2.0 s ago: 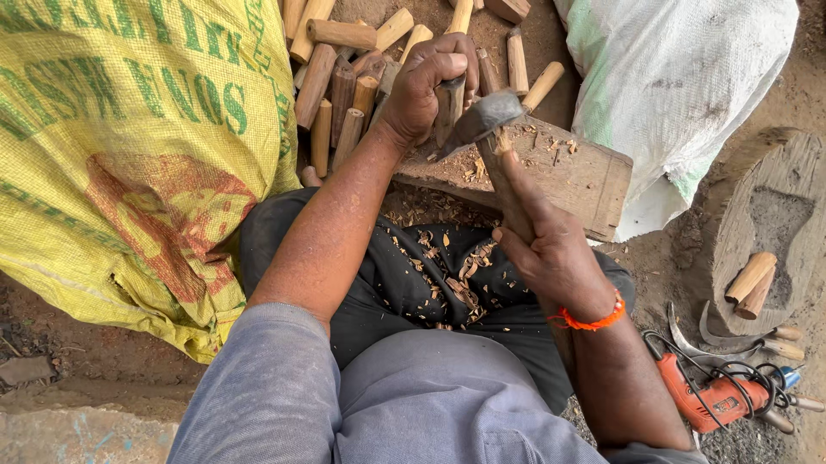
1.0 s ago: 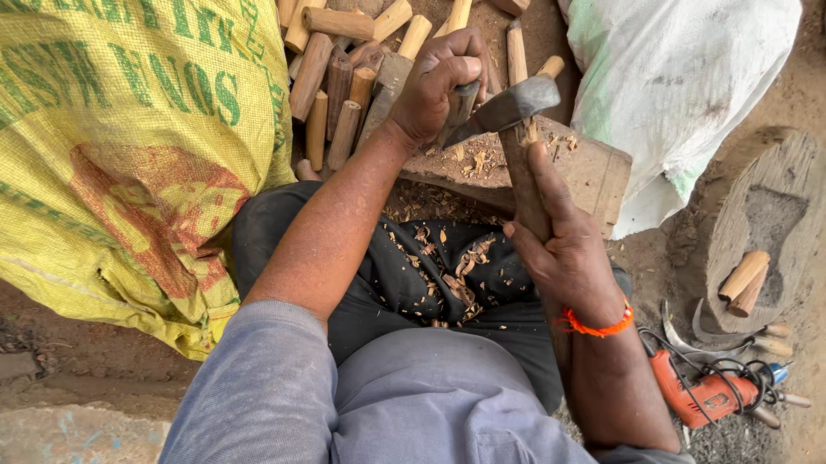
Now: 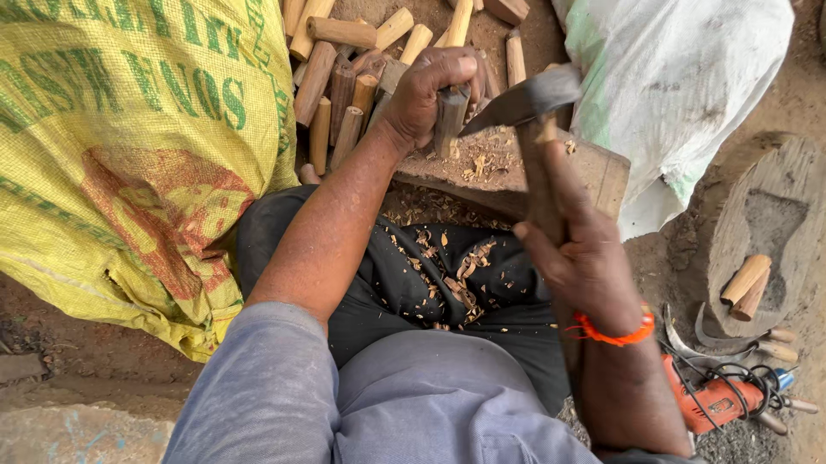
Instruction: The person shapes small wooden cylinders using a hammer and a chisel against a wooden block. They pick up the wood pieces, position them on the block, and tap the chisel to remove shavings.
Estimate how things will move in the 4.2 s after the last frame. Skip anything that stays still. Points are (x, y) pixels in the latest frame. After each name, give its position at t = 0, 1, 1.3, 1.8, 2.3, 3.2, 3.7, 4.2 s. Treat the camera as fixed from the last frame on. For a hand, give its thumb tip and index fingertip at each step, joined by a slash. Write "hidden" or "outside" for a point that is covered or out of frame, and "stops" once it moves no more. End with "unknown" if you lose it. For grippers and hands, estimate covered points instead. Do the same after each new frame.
adze hammer with wooden handle: (536, 139) (540, 135) (516, 137) (492, 151) (526, 140) (496, 154) (501, 156) (518, 152)
left hand: (461, 62)/(466, 93) (457, 62)/(462, 85) (459, 69)/(464, 88) (455, 61)/(461, 82) (457, 57)/(457, 75) (462, 70)/(459, 86) stops
right hand: (527, 228)/(564, 146) (524, 230)/(564, 147) (522, 220)/(556, 133) (499, 229)/(511, 150) (517, 227)/(551, 147) (507, 235)/(528, 153) (510, 237)/(532, 155) (510, 238)/(533, 159)

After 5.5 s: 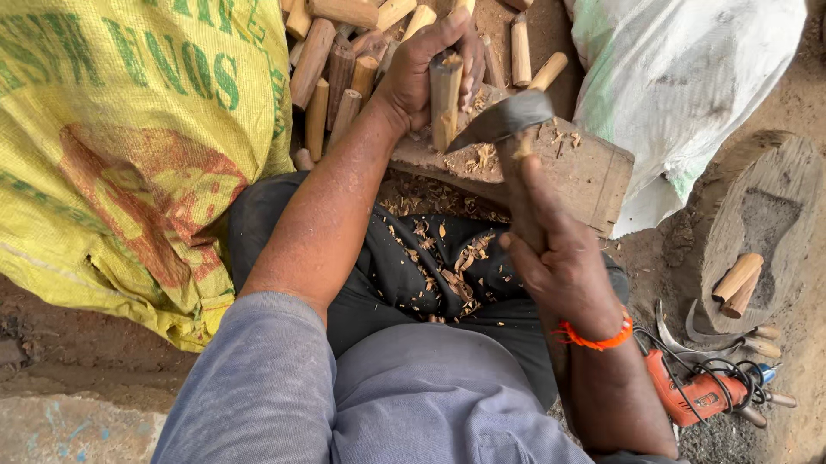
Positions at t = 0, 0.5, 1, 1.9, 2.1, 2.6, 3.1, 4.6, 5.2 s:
adze hammer with wooden handle: (514, 152) (553, 140) (525, 153) (532, 139) (602, 134) (608, 146) (608, 150) (703, 159) (587, 145)
short wooden cylinder: (444, 102) (437, 94) (445, 87) (465, 106) stops
left hand: (464, 18)/(468, 68) (464, 18)/(463, 72) (451, 5)/(474, 50) (483, 62)/(485, 83) (481, 62)/(484, 83) (476, 65)/(479, 84) (475, 58)/(479, 78) stops
right hand: (513, 236)/(536, 155) (530, 235)/(568, 151) (516, 232)/(545, 157) (525, 223)/(576, 146) (557, 229)/(646, 149) (554, 238)/(641, 159) (552, 241)/(616, 158) (595, 235)/(720, 139) (546, 229)/(616, 141)

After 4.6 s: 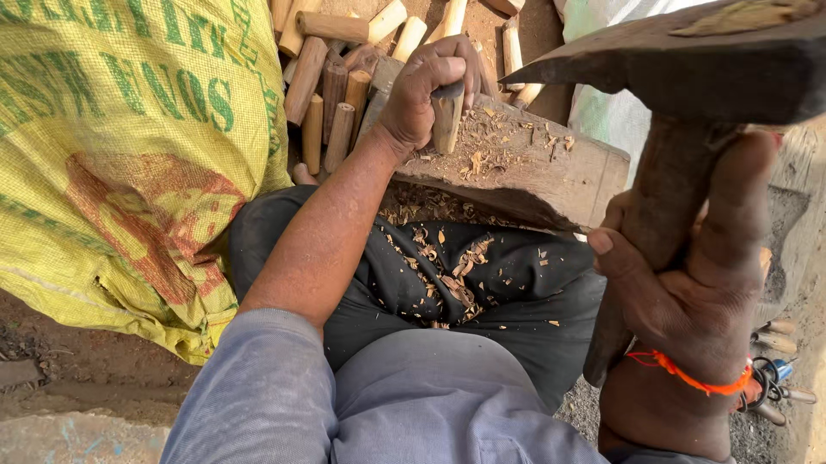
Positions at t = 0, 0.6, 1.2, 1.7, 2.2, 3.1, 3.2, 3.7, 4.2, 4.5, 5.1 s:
adze hammer with wooden handle: (678, 157) (569, 147) (508, 152) (518, 144) (524, 142) (506, 146) (538, 140) (609, 147) (596, 163) (519, 149) (574, 152)
left hand: (453, 63)/(459, 85) (456, 64)/(461, 87) (456, 56)/(463, 79) (456, 55)/(462, 75) (460, 61)/(463, 73) (454, 59)/(457, 71) (456, 58)/(457, 70) (458, 60)/(465, 90) (464, 73)/(467, 97) (451, 58)/(457, 83) (446, 41)/(452, 68)
right hand: (578, 236)/(692, 137) (534, 231)/(596, 142) (508, 230)/(530, 143) (513, 224)/(545, 138) (517, 225)/(542, 144) (505, 226)/(525, 144) (519, 232)/(552, 149) (548, 239)/(629, 145) (542, 243)/(608, 156) (512, 230)/(536, 150) (522, 228)/(560, 141)

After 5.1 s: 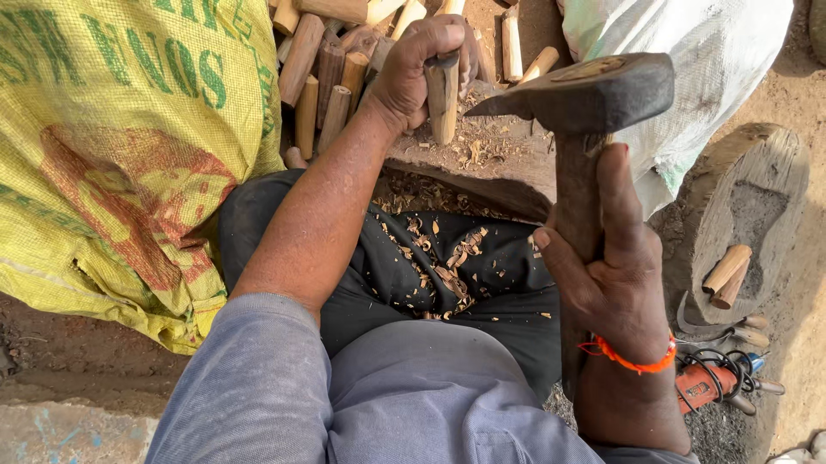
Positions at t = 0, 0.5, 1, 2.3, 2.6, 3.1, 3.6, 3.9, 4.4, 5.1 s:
adze hammer with wooden handle: (580, 152) (535, 149) (518, 149) (655, 160) (539, 136) (544, 134) (535, 141) (499, 151) (500, 148) (520, 152)
short wooden cylinder: (441, 99) (445, 102) (452, 95) (451, 106) (446, 101) (445, 98) (445, 105) (448, 108) (445, 108) (455, 112)
left hand: (454, 35)/(458, 64) (460, 41)/(462, 66) (469, 34)/(480, 58) (467, 61)/(469, 71) (465, 52)/(468, 65) (461, 50)/(464, 65) (463, 61)/(465, 82) (464, 60)/(468, 81) (463, 58)/(465, 78) (476, 65)/(477, 77)
right hand: (524, 226)/(567, 141) (517, 229)/(555, 151) (507, 227)/(541, 147) (564, 232)/(665, 145) (520, 222)/(563, 134) (521, 223)/(569, 137) (519, 228)/(558, 144) (507, 224)/(532, 144) (502, 223)/(525, 142) (512, 224)/(541, 145)

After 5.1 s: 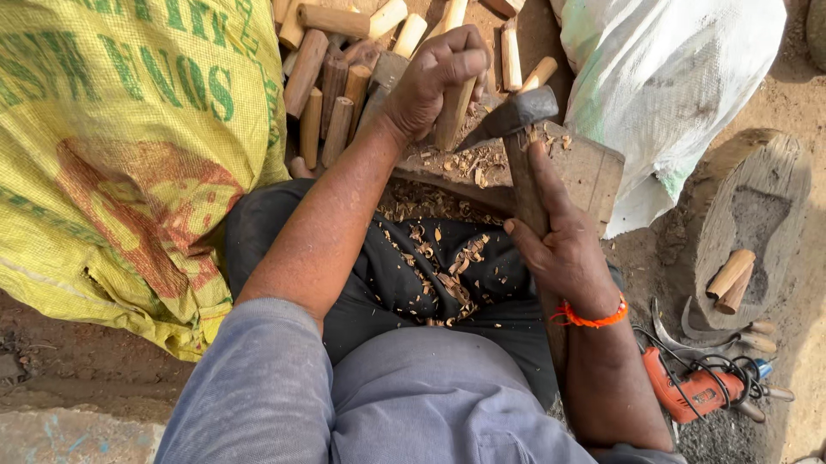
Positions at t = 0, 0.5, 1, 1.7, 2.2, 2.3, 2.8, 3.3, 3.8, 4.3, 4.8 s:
adze hammer with wooden handle: (520, 150) (522, 138) (509, 144) (599, 143) (593, 141) (540, 137) (513, 144) (500, 152) (509, 152) (552, 135) (578, 144)
left hand: (474, 63)/(476, 75) (478, 73)/(474, 82) (473, 71)/(473, 80) (477, 64)/(475, 74) (492, 76)/(480, 83) (488, 76)/(477, 84) (485, 73)/(479, 83) (477, 68)/(475, 79) (488, 61)/(472, 71) (489, 55)/(465, 62) (460, 45)/(461, 63)
right hand: (514, 223)/(541, 142) (540, 219)/(595, 129) (514, 223)/(534, 141) (549, 232)/(622, 149) (549, 227)/(615, 143) (524, 224)/(565, 141) (519, 224)/(548, 140) (502, 226)/(521, 144) (503, 224)/(528, 145) (534, 223)/(576, 142) (543, 228)/(600, 144)

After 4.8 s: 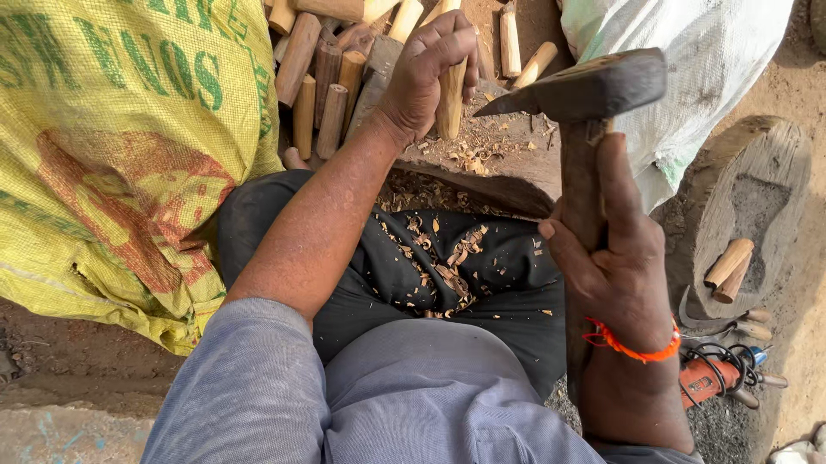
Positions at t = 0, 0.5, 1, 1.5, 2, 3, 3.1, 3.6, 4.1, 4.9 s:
adze hammer with wooden handle: (582, 142) (580, 151) (522, 146) (511, 145) (553, 152) (551, 152) (552, 153) (551, 151) (612, 158) (532, 138)
short wooden cylinder: (450, 97) (445, 98) (444, 94) (447, 95) (454, 67) (500, 16) outside (460, 77) (454, 104) (451, 87)
left hand: (464, 39)/(464, 57) (461, 42)/(462, 53) (464, 31)/(465, 66) (459, 23)/(470, 60) (455, 37)/(442, 32) (467, 54)/outside (466, 47)/(494, 3) (464, 22)/(489, 52) (473, 52)/(468, 83) (460, 31)/(465, 68)
right hand: (545, 226)/(605, 142) (540, 229)/(598, 149) (516, 227)/(546, 147) (507, 223)/(527, 146) (530, 218)/(574, 148) (527, 219)/(572, 149) (527, 220)/(573, 149) (526, 226)/(570, 152) (560, 242)/(638, 151) (521, 229)/(550, 146)

